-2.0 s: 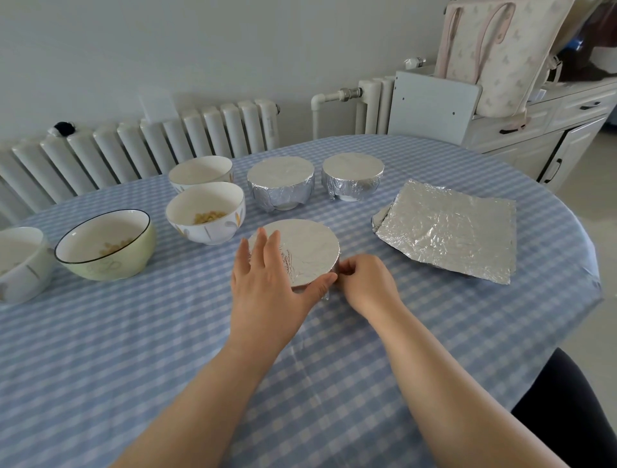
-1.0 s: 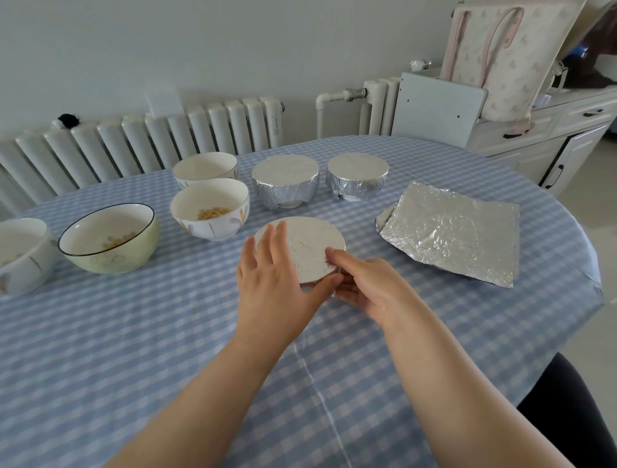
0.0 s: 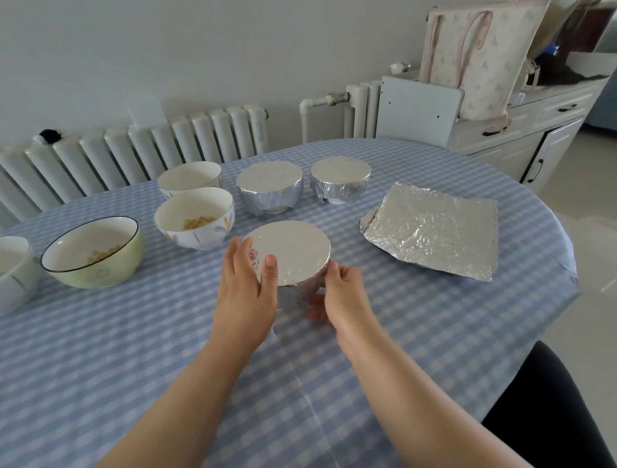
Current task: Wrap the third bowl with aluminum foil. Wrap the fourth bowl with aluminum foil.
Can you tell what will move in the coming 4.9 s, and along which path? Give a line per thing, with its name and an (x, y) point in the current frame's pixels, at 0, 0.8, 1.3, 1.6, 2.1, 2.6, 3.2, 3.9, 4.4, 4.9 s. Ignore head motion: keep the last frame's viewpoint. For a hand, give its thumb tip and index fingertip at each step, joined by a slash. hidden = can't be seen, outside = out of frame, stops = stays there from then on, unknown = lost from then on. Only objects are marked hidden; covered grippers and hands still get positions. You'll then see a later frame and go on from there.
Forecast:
foil-covered bowl: (288, 262) (285, 263) (280, 263) (280, 256) (305, 211) (310, 205) (313, 206) (310, 210) stops
white leaf-patterned bowl of pasta: (195, 219) (195, 219) (195, 219) (195, 219) (195, 219) (195, 219) (195, 219) (195, 219) (197, 220) (248, 271)
left hand: (272, 251)/(248, 235) (268, 257)/(246, 233) (226, 245)/(240, 251) (214, 247)/(229, 264) (244, 209)/(262, 219) (255, 205)/(276, 211) (259, 202)/(288, 219) (213, 225)/(208, 240) (192, 229)/(189, 226) (215, 282)/(232, 277)
right hand: (330, 261)/(319, 275) (333, 281)/(330, 267) (337, 248)/(320, 287) (338, 245)/(317, 282) (351, 218)/(327, 243) (351, 217)/(331, 234) (349, 221)/(321, 237) (296, 238)/(263, 259) (284, 250)/(266, 264) (303, 247)/(288, 258)

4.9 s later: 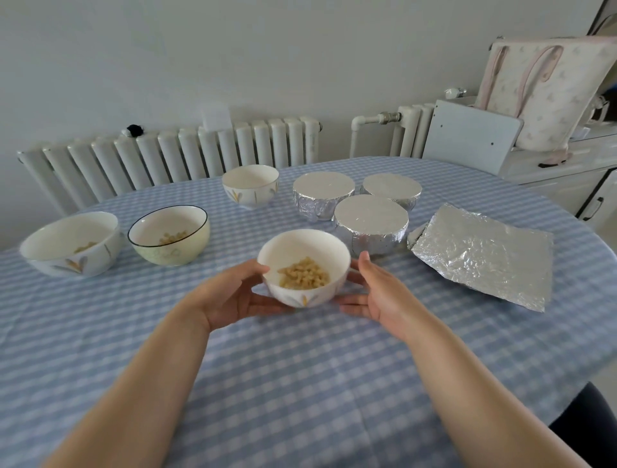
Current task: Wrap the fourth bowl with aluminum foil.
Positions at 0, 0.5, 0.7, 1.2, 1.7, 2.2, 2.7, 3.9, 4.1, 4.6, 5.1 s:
white leaf-patterned bowl of pasta: (304, 268) (357, 290) (357, 291) (354, 291) hidden hidden hidden hidden hidden hidden hidden
aluminum foil sheet: (486, 255) (486, 255) (489, 251) (401, 214) (351, 276) (348, 277) (343, 288) (342, 298) stops
left hand: (273, 273)/(286, 272) (317, 287)/(337, 286) (316, 257)/(335, 292) (281, 234)/(319, 251) (294, 264)/(304, 264) (303, 266)/(319, 267) (305, 297)/(317, 291) (343, 297)/(339, 252) (344, 298)/(342, 255) (349, 305)/(343, 255) (346, 304)/(348, 251)
right hand: (356, 253)/(338, 262) (428, 267)/(437, 243) (450, 272)/(451, 268) (433, 250)/(424, 253) (354, 296)/(345, 283) (342, 284)/(333, 257) (321, 318)/(325, 271) (323, 333)/(343, 258) (328, 330)/(346, 258) (325, 332)/(336, 243) (327, 329)/(335, 247)

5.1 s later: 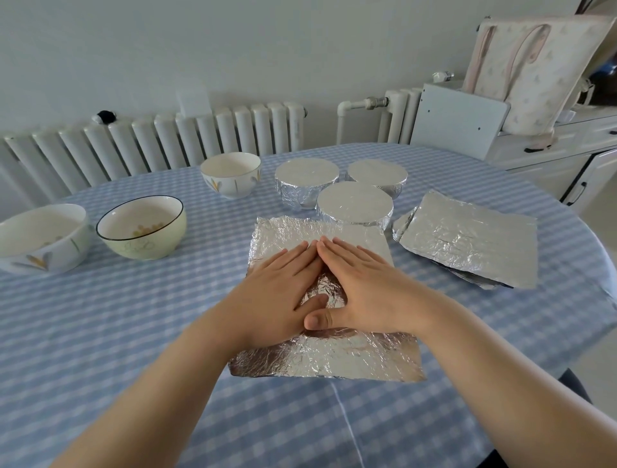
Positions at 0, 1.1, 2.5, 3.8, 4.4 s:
aluminum foil sheet: (325, 292) (325, 301) (317, 307) (319, 299) (314, 291)
left hand: (326, 295)/(329, 240) (337, 305)/(324, 253) (267, 230)/(288, 249) (313, 332)/(301, 243) (338, 282)/(319, 224)
right hand: (305, 323)/(315, 236) (342, 218)/(316, 260) (296, 339)/(330, 244) (338, 368)/(331, 253) (318, 352)/(331, 238)

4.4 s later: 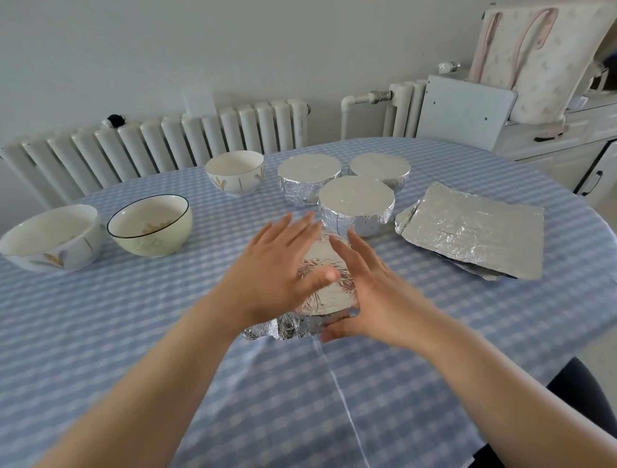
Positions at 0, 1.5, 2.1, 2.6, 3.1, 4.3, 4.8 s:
white leaf-patterned bowl of pasta: (313, 285) (329, 284) (329, 284) (328, 284) (326, 284) stops
aluminum foil sheet: (313, 283) (331, 280) (331, 280) (330, 281) (328, 281) (323, 280) (323, 281)
left hand: (333, 272)/(319, 218) (342, 280)/(325, 231) (344, 279)/(327, 234) (344, 282)/(329, 235) (350, 284)/(323, 233) (334, 274)/(310, 229) (334, 275)/(311, 229)
right hand: (318, 342)/(330, 231) (365, 254)/(356, 262) (355, 265)/(356, 255) (372, 265)/(363, 259) (353, 267)/(353, 250) (359, 251)/(349, 253) (352, 261)/(350, 253)

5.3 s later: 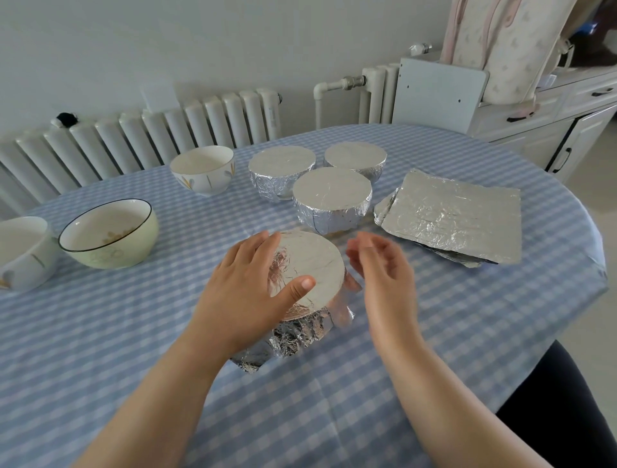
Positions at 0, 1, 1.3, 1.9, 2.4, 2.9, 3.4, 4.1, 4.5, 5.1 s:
left hand: (309, 278)/(279, 227) (309, 276)/(280, 226) (309, 277)/(280, 226) (312, 280)/(276, 224) (311, 294)/(258, 229) (310, 273)/(271, 220) (319, 275)/(319, 234) (319, 273)/(315, 231) stops
right hand: (362, 243)/(354, 240) (350, 262)/(340, 275) (344, 272)/(340, 264) (328, 267)/(332, 272) (330, 255)/(329, 259) (314, 251)/(299, 242) (329, 255)/(328, 246) (337, 247)/(332, 265) (330, 260)/(330, 255) (370, 231)/(356, 236)

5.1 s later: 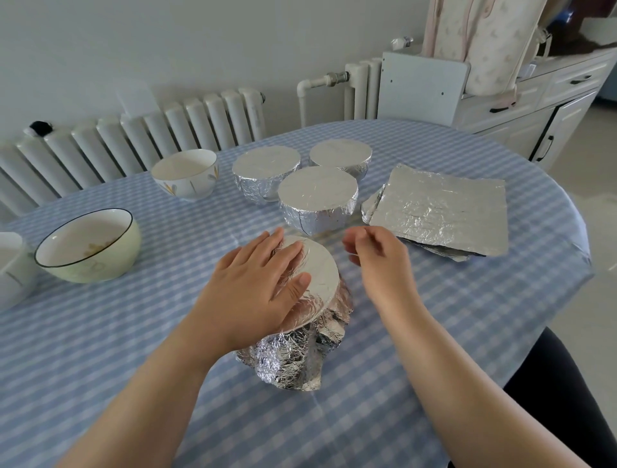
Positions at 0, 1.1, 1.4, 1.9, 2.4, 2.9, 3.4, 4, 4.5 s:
left hand: (305, 275)/(301, 235) (312, 285)/(301, 237) (312, 284)/(301, 237) (315, 288)/(300, 238) (312, 284)/(301, 238) (311, 281)/(298, 238) (314, 266)/(277, 237) (298, 286)/(275, 231) (296, 285)/(276, 233)
right hand: (357, 231)/(343, 237) (335, 263)/(324, 268) (333, 271)/(326, 268) (335, 270)/(321, 267) (322, 261)/(340, 313) (318, 274)/(314, 300) (312, 253)/(312, 274) (317, 249)/(323, 276) (330, 256)/(319, 275)

